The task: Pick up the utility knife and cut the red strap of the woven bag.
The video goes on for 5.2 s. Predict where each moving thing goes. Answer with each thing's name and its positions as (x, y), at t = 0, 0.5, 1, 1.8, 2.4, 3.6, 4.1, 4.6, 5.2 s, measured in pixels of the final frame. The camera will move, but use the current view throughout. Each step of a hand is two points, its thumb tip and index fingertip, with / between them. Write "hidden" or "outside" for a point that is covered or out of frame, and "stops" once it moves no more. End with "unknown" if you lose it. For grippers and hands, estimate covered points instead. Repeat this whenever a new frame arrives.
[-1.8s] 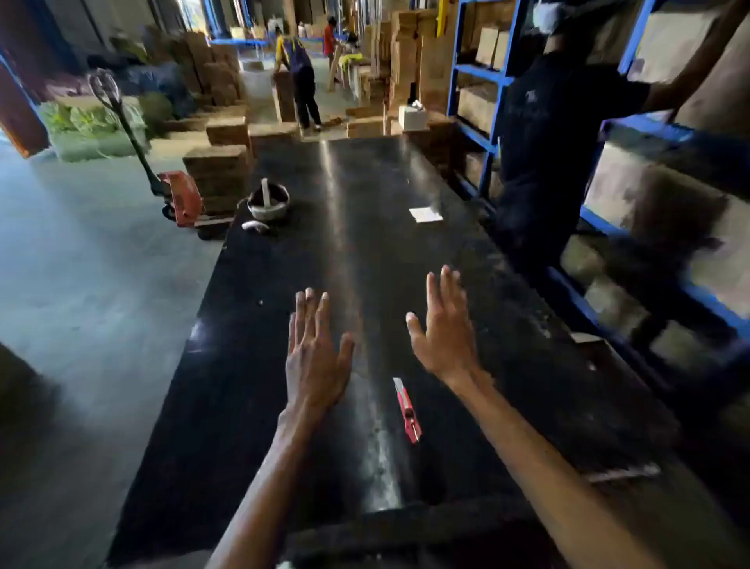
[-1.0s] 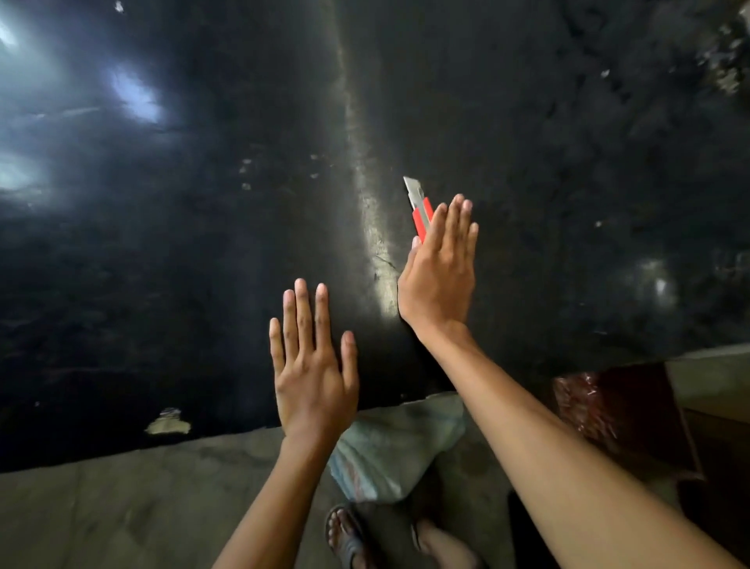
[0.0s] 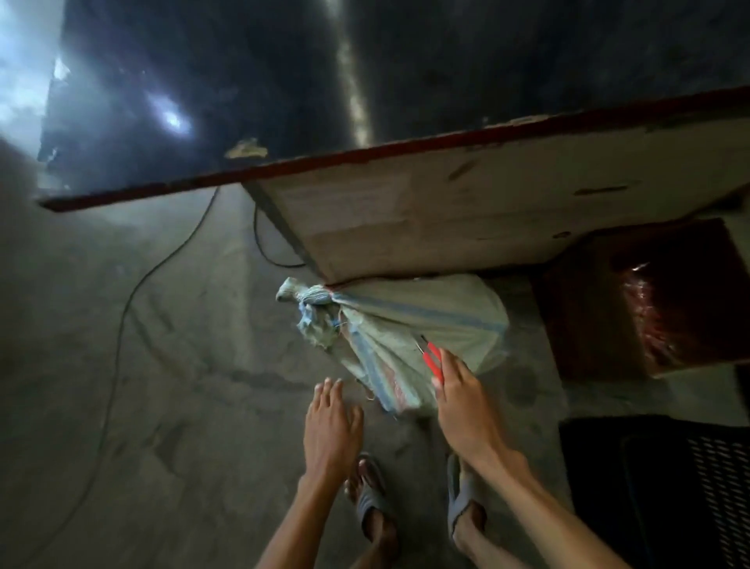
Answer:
red utility knife: (432, 359) (387, 314) (385, 315) (441, 349) (424, 353) (422, 360) stops
striped pale green woven bag: (404, 332) (404, 332) (405, 345) (394, 352) (387, 357) (388, 376) (385, 365) (386, 361) (393, 375)
thin red strap: hidden (327, 299) (327, 299) (382, 301) (383, 329) (387, 351) (384, 339) (383, 331) (386, 344)
left hand: (357, 402)/(336, 376) (332, 318)/(336, 329) (335, 306)/(334, 310) (376, 307)/(384, 295) (391, 323)/(373, 291) (389, 349)/(367, 302) (382, 325)/(383, 307) (380, 321)/(390, 305) (371, 341)/(362, 300)
right hand: (434, 376)/(442, 342) (391, 324)/(387, 306) (386, 325)/(381, 308) (446, 360)/(435, 351) (435, 370)/(425, 350) (429, 375)/(420, 355) (425, 375)/(418, 356) (424, 370)/(418, 352) (424, 374)/(416, 359)

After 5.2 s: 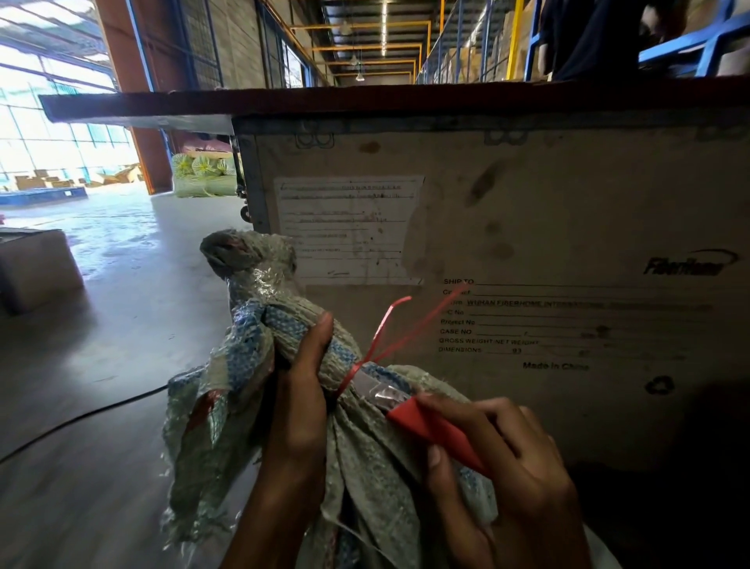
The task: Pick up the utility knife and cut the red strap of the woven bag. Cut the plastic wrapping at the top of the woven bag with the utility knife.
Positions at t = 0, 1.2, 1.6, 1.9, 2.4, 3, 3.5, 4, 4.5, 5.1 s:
red utility knife: (428, 426) (425, 415) (435, 404) (430, 405) (422, 408) (492, 358) (554, 384) (559, 388) (517, 403) (522, 395)
striped pale green woven bag: (357, 469) (364, 470) (384, 469) (380, 473) (375, 480) (404, 494) (461, 531) (474, 525) (464, 536) (443, 534)
thin red strap: (357, 366) (364, 373) (386, 357) (378, 361) (366, 367) (415, 386) (662, 523) stops
left hand: (325, 301)/(336, 300) (362, 329)/(389, 342) (347, 331)/(395, 345) unknown
right hand: (434, 445)/(416, 399) (449, 433)/(430, 392) (422, 424)/(424, 387) unknown

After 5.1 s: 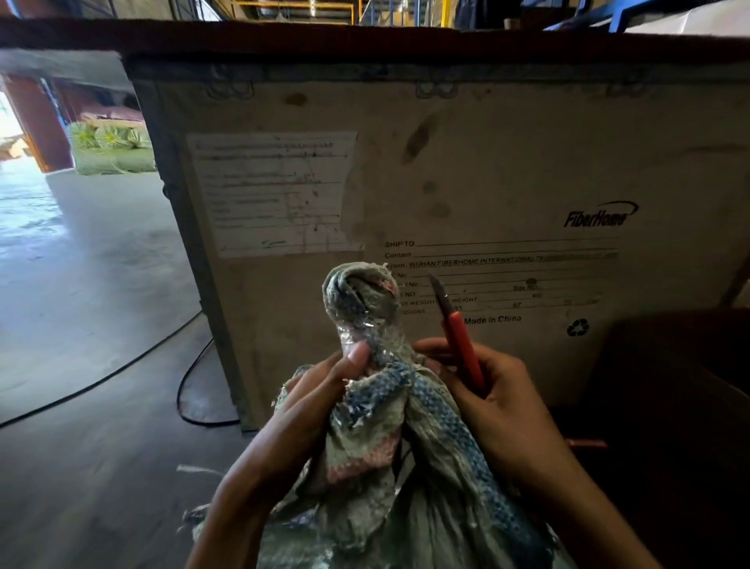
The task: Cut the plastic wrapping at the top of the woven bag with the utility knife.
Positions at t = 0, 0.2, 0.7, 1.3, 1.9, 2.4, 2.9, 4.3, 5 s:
red utility knife: (461, 341) (464, 346) (438, 340) (434, 340) (422, 354) (449, 359) (479, 325) (424, 350) (400, 365)
striped pale green woven bag: (393, 481) (383, 476) (378, 466) (381, 456) (367, 463) (377, 464) (414, 478) (375, 468) (372, 473)
left hand: (365, 345)/(389, 355) (364, 338)/(378, 352) (352, 329)/(373, 327) (362, 325)/(384, 326) (342, 315)/(359, 346) (327, 319)/(352, 340) (393, 338)/(403, 338) (349, 313)/(369, 357) (342, 319)/(348, 368)
right hand: (422, 363)/(412, 352) (444, 353)/(460, 335) (431, 356)/(425, 340) (434, 353)/(428, 347) (416, 369)/(411, 355) (446, 372)/(436, 366) (437, 354)/(441, 319) (424, 385)/(411, 303) (397, 408)/(379, 324)

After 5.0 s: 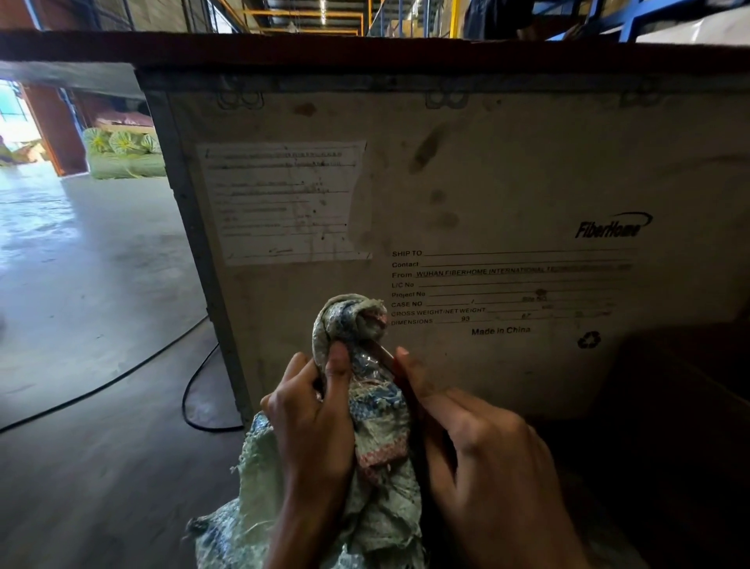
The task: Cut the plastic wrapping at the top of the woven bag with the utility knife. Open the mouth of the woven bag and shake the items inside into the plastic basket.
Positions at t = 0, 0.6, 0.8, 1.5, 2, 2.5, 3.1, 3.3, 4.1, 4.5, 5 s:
red utility knife: (405, 382) (524, 390) (600, 357) (584, 357) (554, 360) (510, 378) (463, 390) (452, 385) (465, 401) (450, 425) outside
striped pale green woven bag: (375, 493) (384, 500) (421, 504) (450, 505) (437, 505) (415, 509) (406, 526) (401, 527) (408, 541) (395, 565) outside
left hand: (347, 332)/(352, 381) (326, 334)/(357, 381) (383, 344)/(413, 383) (413, 392)/(437, 396) (406, 462)/(424, 379) (290, 341)/(291, 393) (359, 355)/(368, 369) (377, 350)/(362, 372) (377, 352)/(357, 414) (365, 395)/(385, 398) (462, 453)/(451, 431)
right hand: (401, 427)/(385, 341) (452, 403)/(458, 328) (481, 376)/(479, 333) (501, 364)/(472, 360) (461, 438)/(469, 334) (461, 417)/(448, 376) (440, 408)/(433, 423) (444, 374)/(422, 397) (433, 404)/(424, 398) (452, 380)/(432, 418) outside

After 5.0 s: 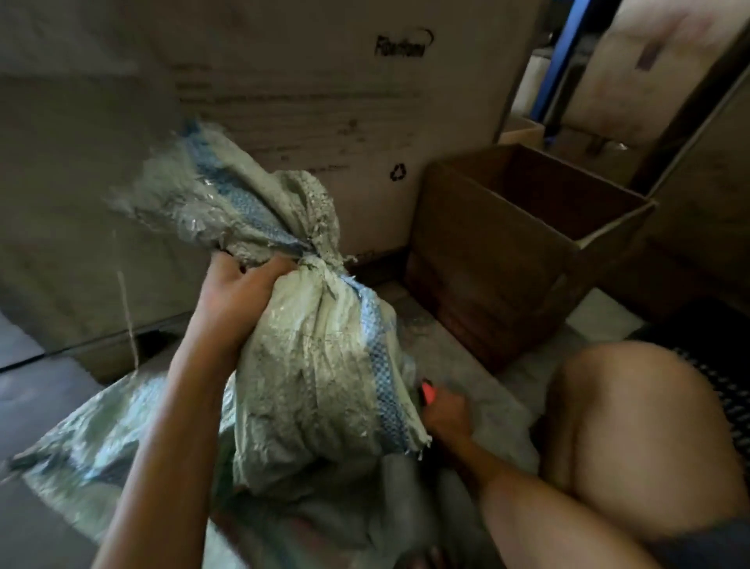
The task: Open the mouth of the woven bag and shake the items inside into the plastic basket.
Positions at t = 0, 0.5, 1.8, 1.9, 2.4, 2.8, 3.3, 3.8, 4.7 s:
red utility knife: (427, 394) (434, 439) stops
striped pale green woven bag: (299, 411) (289, 384) (248, 321) (242, 320) (272, 330) (291, 330) (245, 313) (259, 325) (282, 323)
left hand: (294, 260)/(283, 250) (301, 249)/(233, 221) (169, 201)/(214, 212) (176, 195)/(228, 206) (282, 259)/(265, 227) (288, 242)/(265, 241) (114, 201)/(113, 208) (115, 229)/(109, 226) (185, 205)/(198, 235)
right hand: (426, 395)/(437, 402) (381, 248)/(365, 249) (236, 181)/(252, 192) (256, 160)/(271, 175) (261, 171)/(257, 140) (310, 148)/(314, 153) (359, 134)/(347, 157) (369, 192)/(373, 156) (348, 145)/(342, 169)

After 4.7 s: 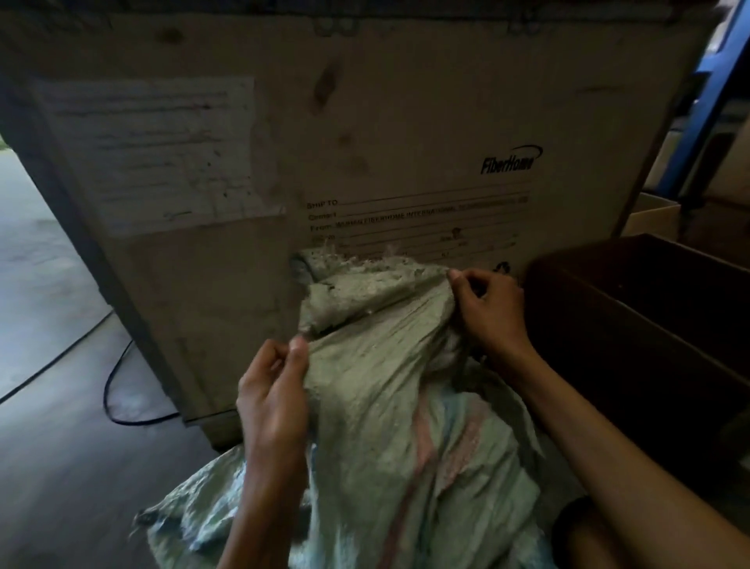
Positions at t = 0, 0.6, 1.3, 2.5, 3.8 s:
striped pale green woven bag: (375, 452) (371, 465) (362, 411) hidden outside
left hand: (303, 334)/(310, 362) (331, 378)/(286, 356) (284, 350)/(298, 372) unknown
right hand: (451, 266)/(444, 284) (452, 315)/(441, 303) (431, 307)/(431, 295) unknown

